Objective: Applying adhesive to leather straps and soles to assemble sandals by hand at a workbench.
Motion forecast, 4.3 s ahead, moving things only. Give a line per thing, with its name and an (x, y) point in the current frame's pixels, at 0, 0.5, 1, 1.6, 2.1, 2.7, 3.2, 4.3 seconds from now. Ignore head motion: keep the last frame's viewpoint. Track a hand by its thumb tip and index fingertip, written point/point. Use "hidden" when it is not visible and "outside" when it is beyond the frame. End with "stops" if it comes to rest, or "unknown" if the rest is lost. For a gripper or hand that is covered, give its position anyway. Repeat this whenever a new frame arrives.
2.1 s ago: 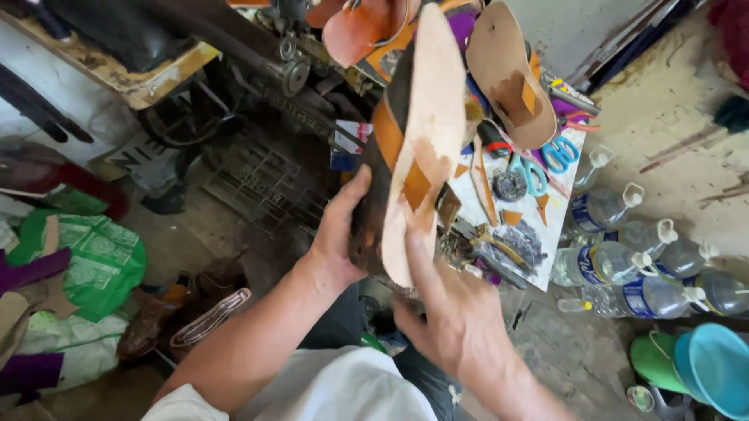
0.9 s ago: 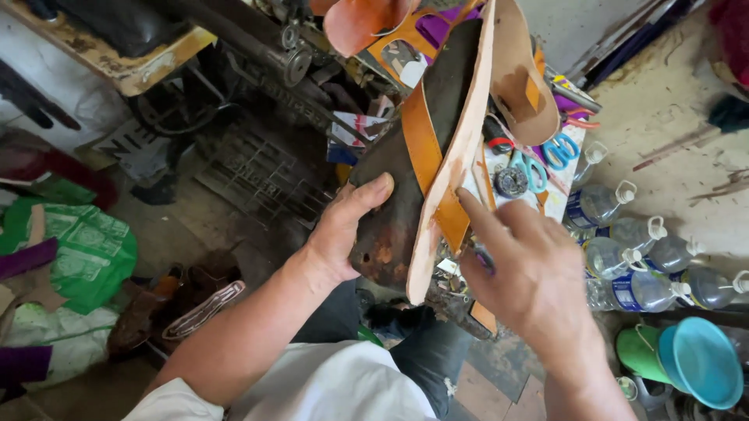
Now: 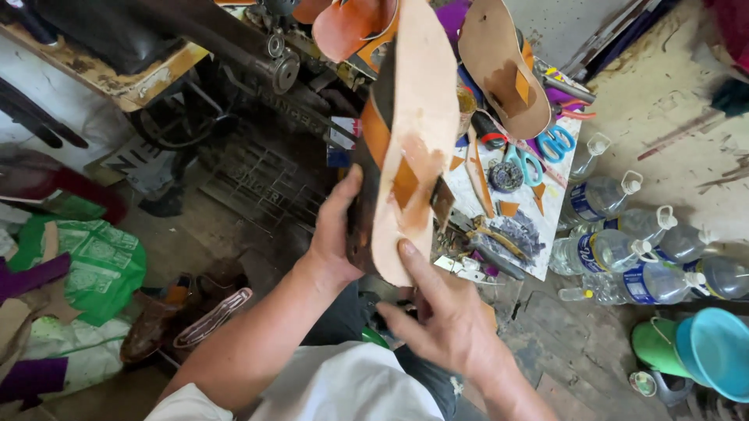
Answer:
leather sandal on shoe last: (407, 140) (388, 149) (390, 201) (361, 227) (318, 221) (340, 226) (368, 229) (377, 235)
left hand: (360, 169)/(405, 163) (334, 177)/(393, 175) (342, 221)/(400, 223) (307, 241)/(377, 235) (276, 236)/(307, 185) (288, 224)/(332, 214) (314, 224)/(370, 217) (334, 223)/(395, 218)
right hand: (385, 307)/(406, 243) (433, 285)/(436, 254) (442, 221)/(438, 189) (420, 246)/(410, 199) (469, 152)/(455, 113) (481, 103)/(476, 100) (465, 211)/(456, 154) (446, 231)/(431, 170)

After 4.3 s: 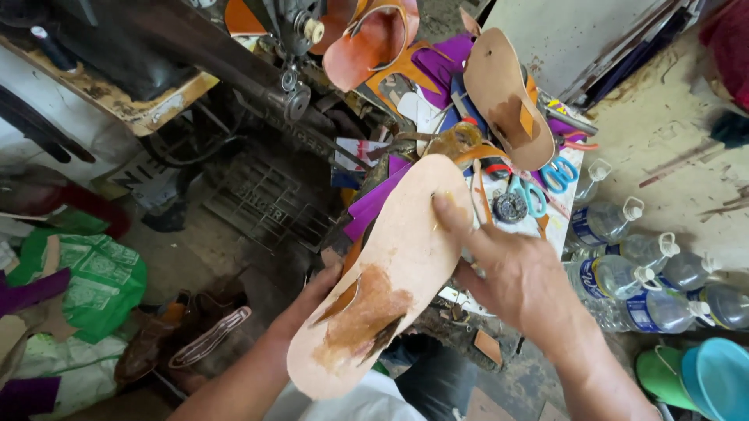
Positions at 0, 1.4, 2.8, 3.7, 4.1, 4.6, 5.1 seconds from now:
leather sandal on shoe last: (384, 271) (379, 273) (369, 275) (369, 157) (417, 54) (439, 73) (439, 73)
leather sandal on shoe last: (508, 99) (508, 99) (508, 99) (508, 99) (507, 108) (519, 106) (630, 114)
left hand: (342, 260)/(402, 253) (317, 246)/(347, 243) (326, 261)/(362, 259) (329, 146)/(378, 164) (399, 34)/(386, 63) (414, 35)/(405, 50) (440, 35)/(430, 53)
right hand: (452, 268)/(439, 210) (459, 275)/(452, 235) (429, 296)/(414, 239) (532, 195)/(550, 158) (530, 132)/(562, 83) (561, 123)/(576, 92) (672, 147)/(658, 118)

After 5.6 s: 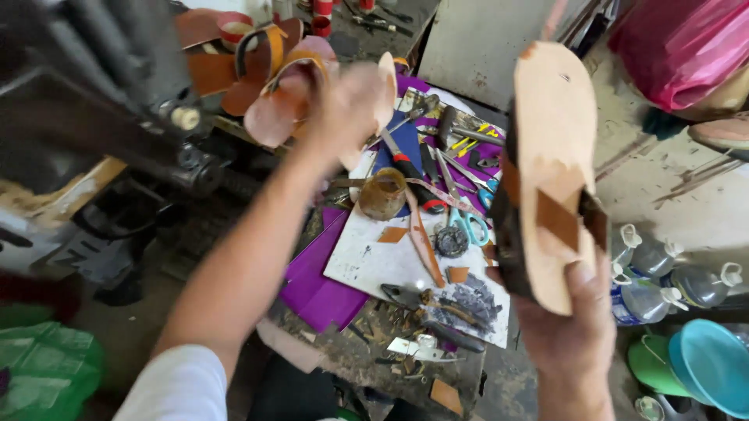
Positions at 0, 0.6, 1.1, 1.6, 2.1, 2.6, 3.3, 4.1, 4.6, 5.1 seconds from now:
leather sandal on shoe last: (552, 181) (286, 318) (248, 330) (263, 341) (281, 363) (295, 365) (305, 365) (308, 362) (311, 365) (319, 363)
left hand: (381, 86)/(394, 91) (271, 357)/(314, 299) (199, 358)/(278, 313) (214, 359)/(289, 304) (244, 378)/(313, 333) (245, 387)/(323, 320) (257, 385)/(328, 329) (266, 375)/(331, 328) (267, 379)/(332, 329) (279, 375)/(323, 320)
right hand: (573, 267)/(569, 201) (419, 245)/(423, 198) (405, 223)/(394, 190) (391, 198)/(385, 187) (370, 290)/(308, 259) (353, 293)/(307, 264) (360, 313)/(295, 296) (364, 323)/(308, 298) (361, 306)/(311, 275) (371, 332)/(310, 308)

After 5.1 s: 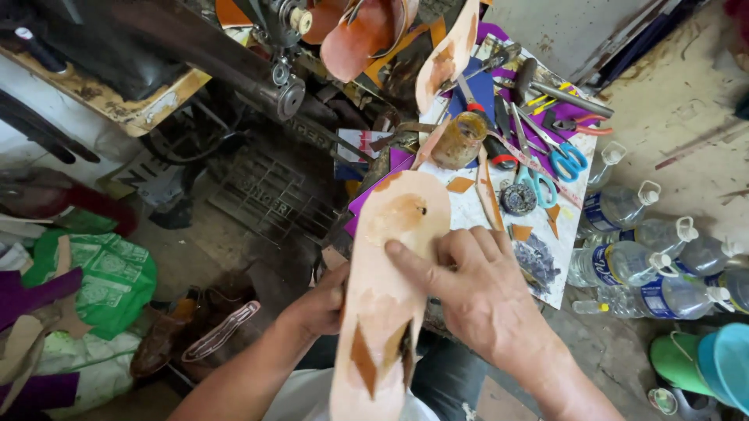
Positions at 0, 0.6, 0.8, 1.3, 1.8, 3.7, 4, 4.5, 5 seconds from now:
leather sandal on shoe last: (386, 295) (375, 297) (376, 297) (372, 288) (373, 287) (654, 108) (564, 76) (549, 91) (549, 91)
glass glue jar: (459, 140) (459, 140) (459, 140) (459, 140) (459, 140) (459, 140) (459, 140) (465, 136) (457, 213)
dark blue jar lid: (517, 199) (517, 199) (517, 199) (517, 199) (517, 199) (517, 199) (517, 199) (517, 199) (500, 208)
left hand: (351, 299)/(384, 259) (366, 290)/(379, 263) (366, 282)/(388, 264) (359, 264)/(387, 246) (340, 257)/(391, 248) (524, 249)/(526, 202) (427, 263)/(436, 244) (484, 167)/(469, 112) (468, 255)/(463, 182)
right hand: (453, 269)/(402, 235) (457, 264)/(424, 235) (443, 269)/(415, 233) (433, 288)/(411, 235) (429, 304)/(397, 243) (646, 183)/(693, 154) (552, 123)/(619, 95) (524, 205)/(538, 165) (509, 242)/(535, 160)

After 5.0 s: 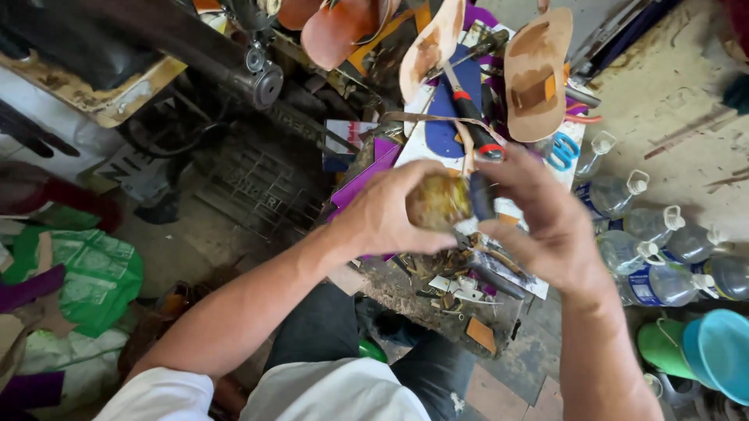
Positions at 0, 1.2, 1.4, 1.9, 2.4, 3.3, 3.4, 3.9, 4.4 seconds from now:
glass glue jar: (439, 202) (412, 245) (405, 246) (400, 243) (404, 251) (388, 272) (392, 277) (376, 249) (379, 255)
dark blue jar lid: (481, 196) (441, 234) (439, 236) (425, 240) (435, 248) (417, 267) (419, 275) (403, 240) (402, 249)
left hand: (449, 245)/(445, 171) (441, 266)/(414, 199) (441, 278)/(419, 206) (417, 269)/(409, 208) (433, 277)/(425, 210) (420, 300)/(413, 232) (416, 307)/(418, 237) (403, 279)/(397, 218) (407, 278)/(396, 222)
right hand: (489, 232)/(515, 147) (438, 262)/(470, 229) (436, 271)/(456, 190) (401, 264)/(443, 215) (432, 278)/(446, 208) (441, 255)/(431, 274) (446, 259)/(431, 275) (398, 274)/(412, 227) (398, 276)/(406, 220)

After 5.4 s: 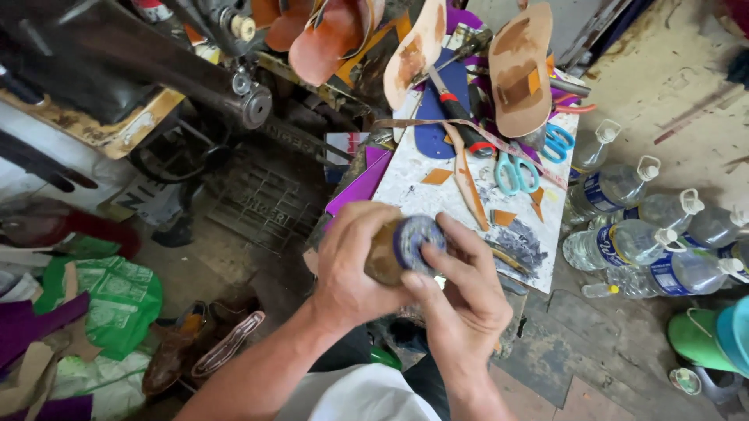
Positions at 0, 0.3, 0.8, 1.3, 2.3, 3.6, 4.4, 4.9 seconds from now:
glass glue jar: (389, 253) (391, 263) (410, 286) (437, 152) (434, 158) stops
dark blue jar lid: (419, 246) (423, 257) (441, 285) (448, 142) stops
left hand: (431, 273)/(395, 213) (429, 287)/(406, 229) (438, 300)/(424, 248) (457, 182)/(439, 125) (429, 304)/(424, 299) (372, 342)/(358, 328) outside/(396, 402) (616, 357)/(574, 340)
right hand: (418, 275)/(428, 258) (454, 269)/(438, 282) (472, 240)/(463, 241) (593, 253)/(519, 211) (537, 361)/(430, 239) (357, 390)/(343, 264) outside (595, 360)/(573, 364)

